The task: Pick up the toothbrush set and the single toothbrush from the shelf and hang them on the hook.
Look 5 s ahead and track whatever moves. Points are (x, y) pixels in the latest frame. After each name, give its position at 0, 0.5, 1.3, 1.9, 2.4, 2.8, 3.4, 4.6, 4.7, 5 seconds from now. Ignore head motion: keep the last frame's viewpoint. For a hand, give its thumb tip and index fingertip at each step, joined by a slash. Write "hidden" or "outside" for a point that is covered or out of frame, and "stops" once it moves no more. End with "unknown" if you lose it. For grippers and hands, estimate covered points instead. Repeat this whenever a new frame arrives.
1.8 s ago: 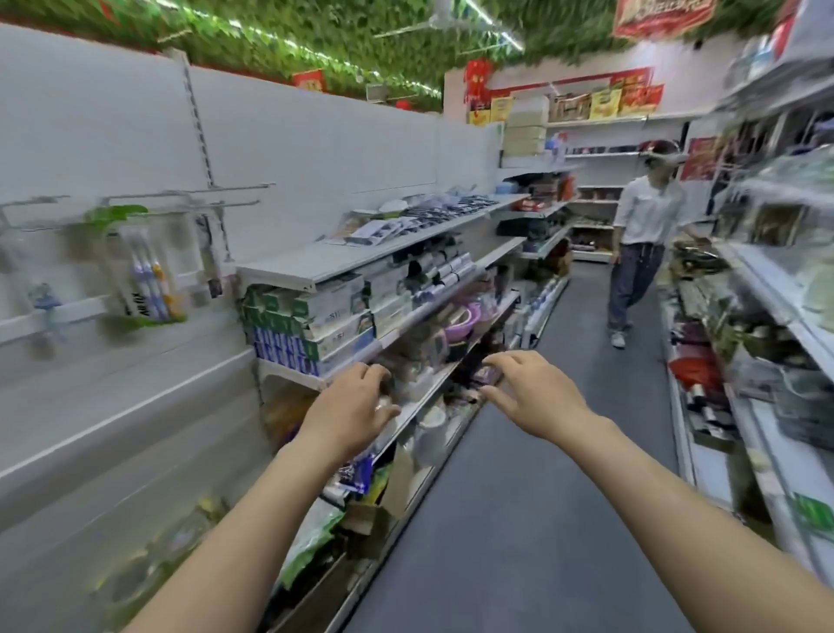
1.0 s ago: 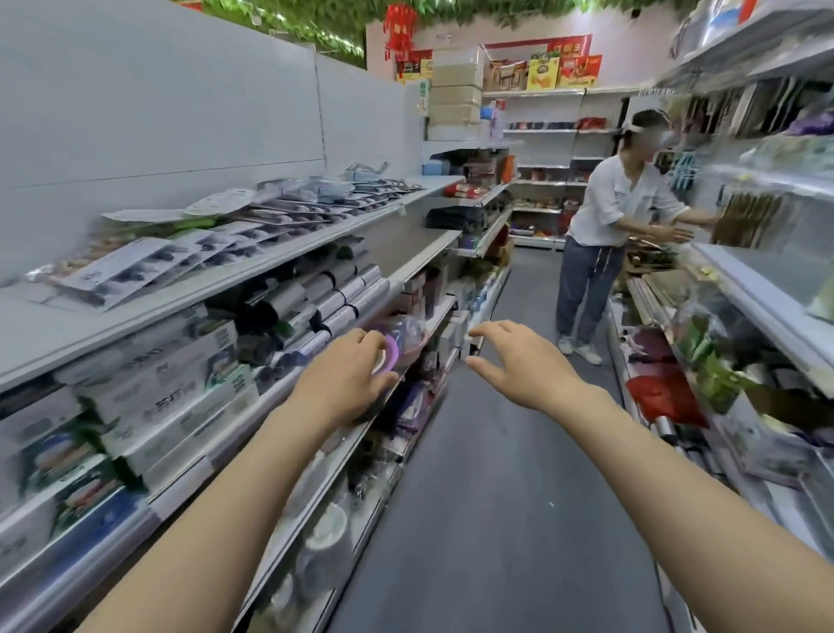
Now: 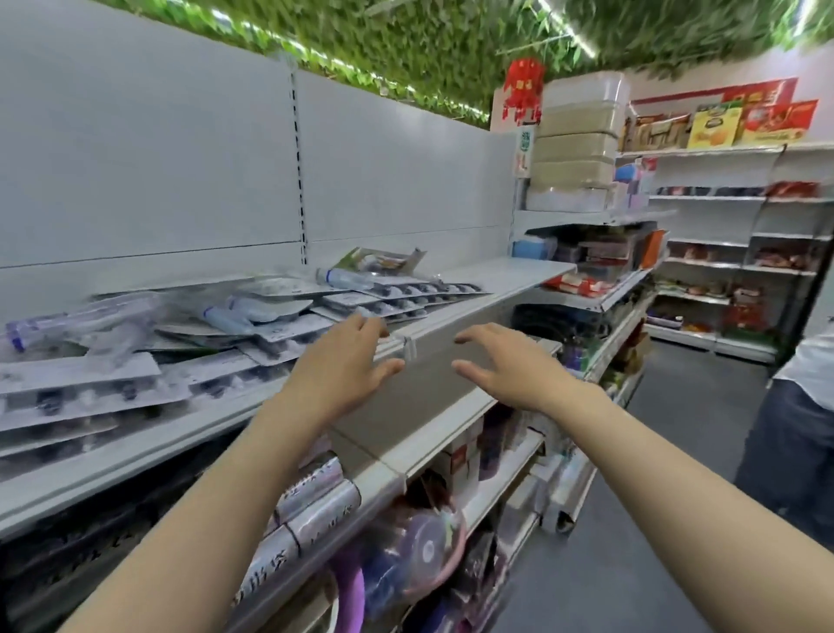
white six-piece toothbrush set: (450, 290) (450, 290) (450, 290) (450, 290) (445, 285) (447, 281) (467, 264) (427, 221) (416, 217) (364, 214)
left hand: (403, 359)/(385, 330) (426, 284)/(403, 270) (448, 259)/(412, 260) (469, 275)/(437, 278) (476, 282)/(436, 277) (473, 286)/(434, 276) (464, 275)/(435, 265) (435, 243)/(423, 238) (421, 243)/(412, 238) (378, 242)/(360, 238)
right hand: (453, 360)/(456, 338) (453, 270)/(451, 262) (446, 265)/(438, 261) (456, 272)/(449, 267) (463, 271)/(452, 263) (461, 263)/(450, 261) (484, 248)/(483, 242) (452, 232)/(446, 227) (445, 231)/(441, 226) (415, 251)/(408, 243)

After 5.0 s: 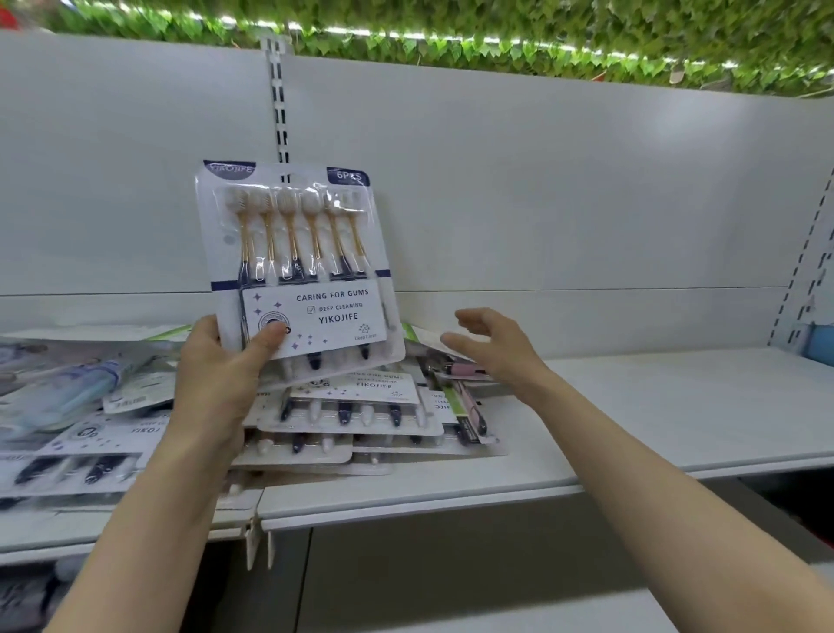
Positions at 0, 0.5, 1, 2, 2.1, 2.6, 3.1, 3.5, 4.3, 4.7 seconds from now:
white six-piece toothbrush set: (300, 271) (286, 281) (288, 276) outside hidden hidden hidden hidden hidden hidden
green three-piece toothbrush pack: (430, 343) (406, 340) (447, 291) hidden hidden hidden hidden hidden hidden hidden
left hand: (283, 325)/(266, 312) (259, 336)/(248, 324) (256, 338)/(243, 323) unknown
right hand: (443, 335)/(456, 314) (415, 356)/(423, 333) (462, 277)/(460, 270) outside outside unknown

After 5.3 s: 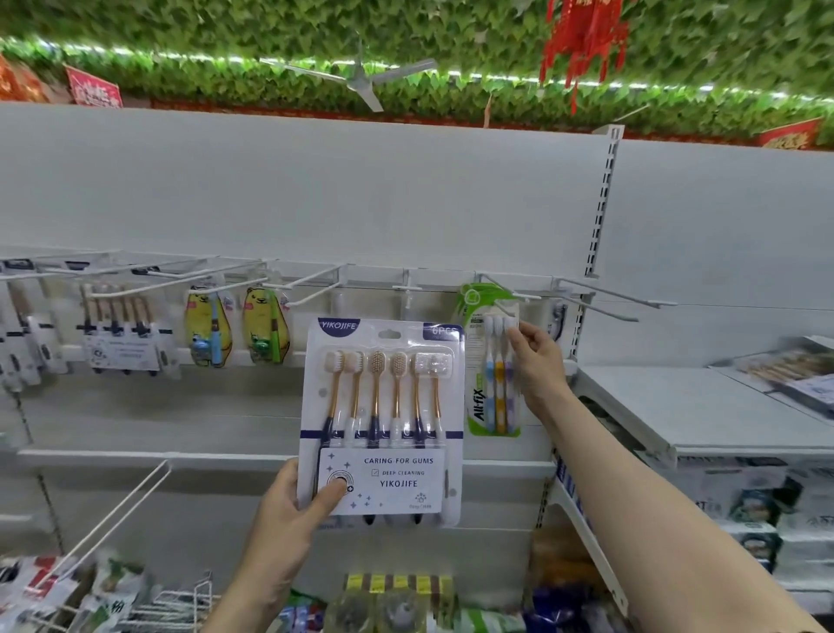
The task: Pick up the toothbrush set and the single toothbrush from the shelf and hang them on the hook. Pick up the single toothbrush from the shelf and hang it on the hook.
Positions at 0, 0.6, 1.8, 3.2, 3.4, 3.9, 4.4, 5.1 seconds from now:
white six-piece toothbrush set: (382, 420) (331, 428) outside (62, 344) (56, 333) (56, 333) hidden hidden
green three-piece toothbrush pack: (491, 362) (482, 346) hidden hidden (486, 348) (486, 348) (486, 348) hidden
left hand: (350, 473)/(331, 450) (246, 510)/(239, 479) outside outside outside (87, 557)/(131, 488) outside outside
right hand: (510, 330)/(508, 326) (469, 341)/(472, 343) outside outside outside/(25, 372) (219, 578)/(276, 529) unknown

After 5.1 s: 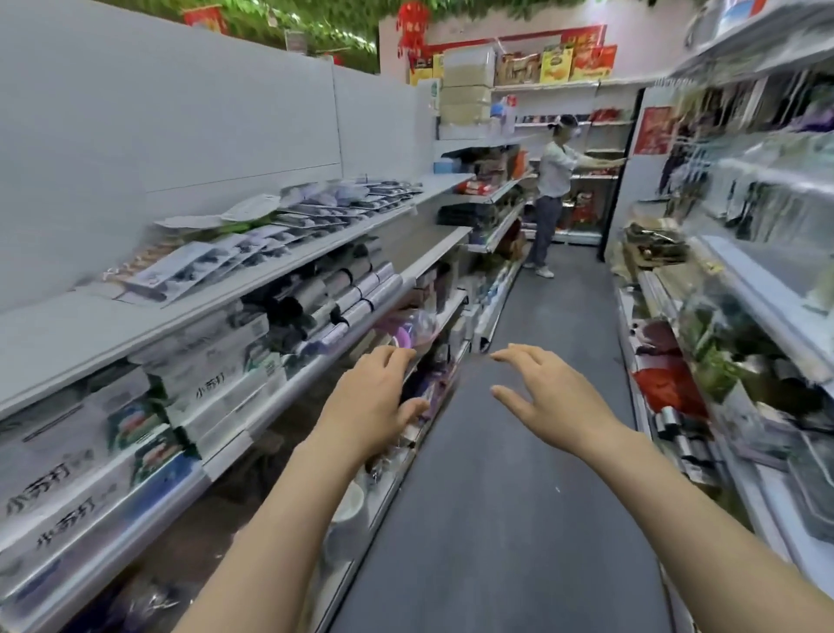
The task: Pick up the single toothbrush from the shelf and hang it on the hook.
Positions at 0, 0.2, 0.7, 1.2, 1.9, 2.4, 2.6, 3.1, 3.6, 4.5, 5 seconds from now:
single pink toothbrush in sleeve: hidden hidden hidden (406, 180) (406, 180) (398, 181) (408, 161) (419, 166) (408, 171) (420, 174) (424, 183)
single pink toothbrush in sleeve: hidden hidden hidden hidden (407, 187) (407, 187) (407, 187) (407, 187) (407, 188) (434, 171) (433, 180)
left hand: (428, 400)/(413, 353) (452, 339)/(438, 306) (460, 258)/(447, 241) (432, 203)/(420, 191) (416, 180)/(401, 184) (418, 177)/(402, 181) (425, 170)/(407, 170) (423, 169)/(419, 164) (410, 169)/(405, 168) (423, 173)/(416, 169) (430, 182)/(418, 174)
right hand: (493, 386)/(492, 353) (503, 320)/(500, 300) (486, 248)/(479, 237) (446, 198)/(440, 191) (414, 176)/(408, 174) (403, 183)/(400, 181) (409, 167)/(409, 159) (415, 156)/(411, 157) (404, 183)/(400, 185) (432, 176)/(427, 162) (432, 181)/(422, 175)

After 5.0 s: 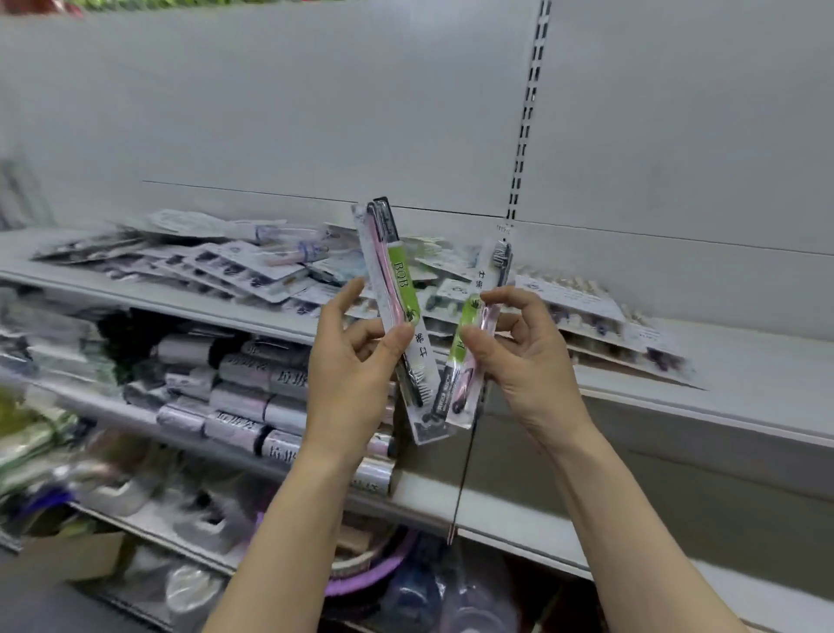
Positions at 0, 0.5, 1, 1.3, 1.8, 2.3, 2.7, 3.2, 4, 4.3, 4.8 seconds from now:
single pink toothbrush in sleeve: (404, 318) outside outside outside outside outside outside outside outside outside outside
single pink toothbrush in sleeve: (474, 332) (39, 300) outside outside outside outside outside outside outside stops
left hand: (410, 326)/(368, 279) outside outside outside outside outside outside outside outside outside outside
right hand: (462, 332)/(480, 298) (23, 289)/(64, 272) outside outside outside outside outside outside outside outside outside

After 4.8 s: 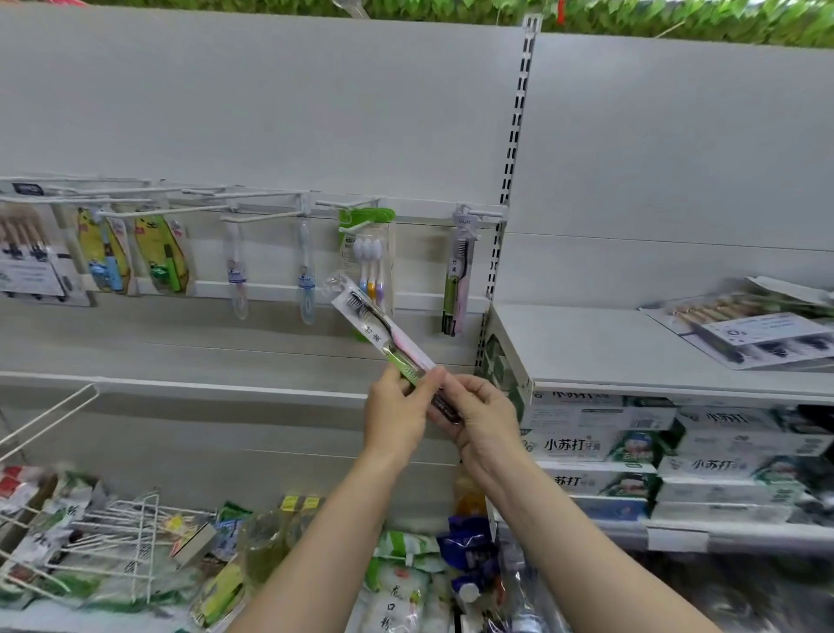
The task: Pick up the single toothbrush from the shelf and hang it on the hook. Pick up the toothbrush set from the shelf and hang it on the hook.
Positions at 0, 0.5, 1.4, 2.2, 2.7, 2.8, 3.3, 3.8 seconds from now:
single pink toothbrush in sleeve: (395, 347) (468, 373) (480, 295) (467, 293) (464, 290) (464, 290) (464, 290) hidden
left hand: (440, 367)/(428, 366) (477, 409)/(483, 393) (480, 340)/(476, 337) (464, 339)/(462, 332) (472, 402)/(453, 363) (501, 421)/(487, 369) (825, 598)/(785, 499) outside
right hand: (440, 379)/(446, 383) (475, 317)/(472, 320) (482, 255)/(482, 257) (470, 255)/(471, 255) (544, 351)/(551, 328) (583, 381)/(588, 348) outside outside

